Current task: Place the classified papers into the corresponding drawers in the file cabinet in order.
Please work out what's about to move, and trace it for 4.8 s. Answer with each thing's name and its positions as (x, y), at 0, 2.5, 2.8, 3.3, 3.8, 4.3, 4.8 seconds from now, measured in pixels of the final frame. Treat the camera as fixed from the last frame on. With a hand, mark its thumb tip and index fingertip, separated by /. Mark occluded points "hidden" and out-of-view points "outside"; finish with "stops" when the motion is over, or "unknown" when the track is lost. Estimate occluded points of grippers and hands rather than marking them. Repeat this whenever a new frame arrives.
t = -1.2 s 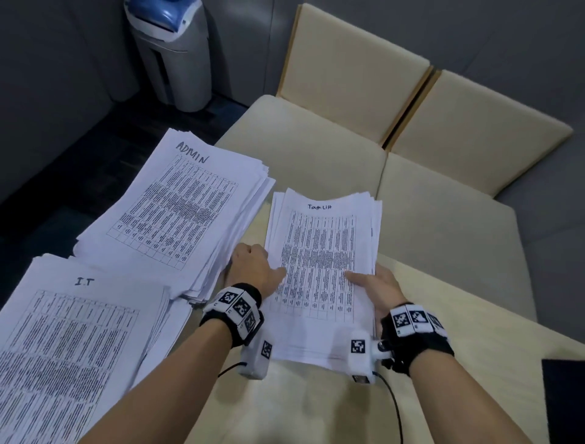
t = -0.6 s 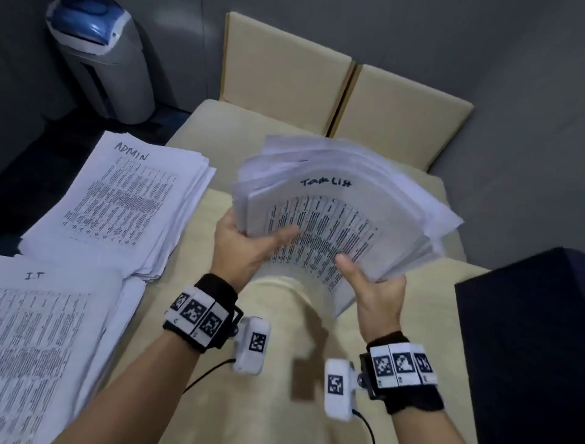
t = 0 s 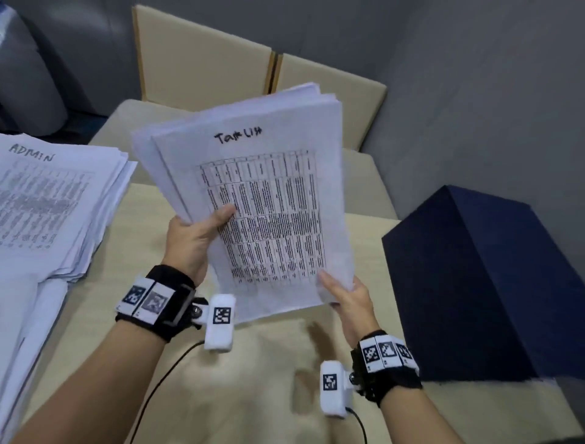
paper stack labeled I.T: (18, 339) (18, 339) (18, 339) outside outside (52, 418) (259, 267)

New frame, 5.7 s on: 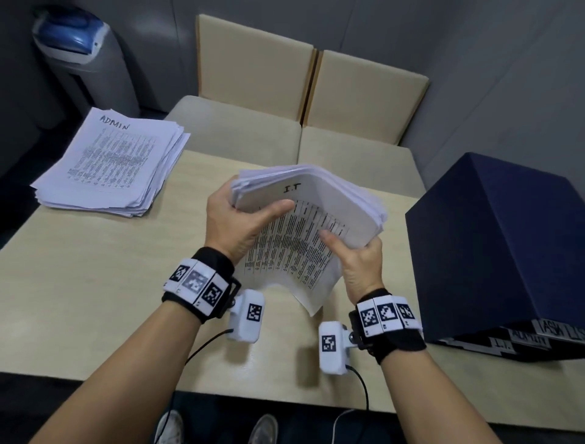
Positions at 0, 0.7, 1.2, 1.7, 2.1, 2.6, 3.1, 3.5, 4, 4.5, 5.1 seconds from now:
paper stack labeled I.T: (297, 236) (333, 235) (502, 437) outside outside (528, 364) (517, 351) hidden hidden hidden hidden
paper stack labeled ADMIN: (113, 161) (113, 161) (113, 161) (113, 161) (113, 161) (113, 161) (113, 161) (113, 161) (113, 161) (123, 163) (151, 176)
left hand: (286, 206)/(268, 182) (283, 218)/(285, 218) (382, 357)/(381, 352) (489, 427)/(480, 417) (439, 427)/(438, 440) outside (321, 437)/outside (294, 343)/(294, 347) (132, 190)/(131, 195) (83, 157)/(63, 149) (115, 162)/(99, 163)
right hand: (320, 235)/(335, 220) (371, 328)/(367, 320) outside outside outside (535, 377)/(520, 371) (524, 365)/(514, 348) (385, 339)/(384, 343) (222, 204)/(223, 210) (159, 167)/(177, 171) (166, 172)/(171, 170)

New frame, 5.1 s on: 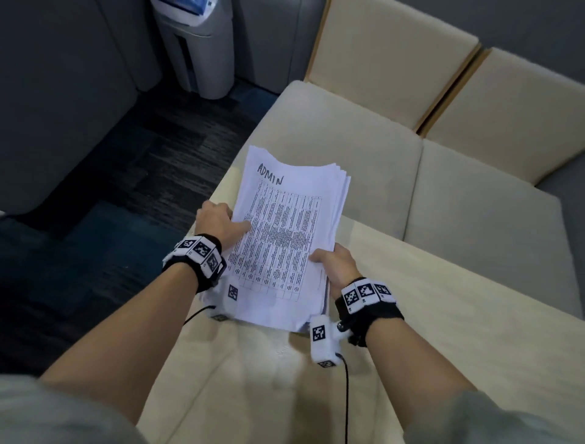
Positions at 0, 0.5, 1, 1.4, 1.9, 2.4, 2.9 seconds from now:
paper stack labeled ADMIN: (282, 242) (417, 264) (449, 318) (463, 319) (490, 333) outside outside
left hand: (248, 225)/(229, 222) (403, 277)/(388, 252) (504, 349)/(472, 296) (479, 329)/(461, 314) (510, 351)/(491, 358) outside outside
right hand: (310, 258)/(312, 248) (480, 308)/(475, 296) outside outside outside outside outside

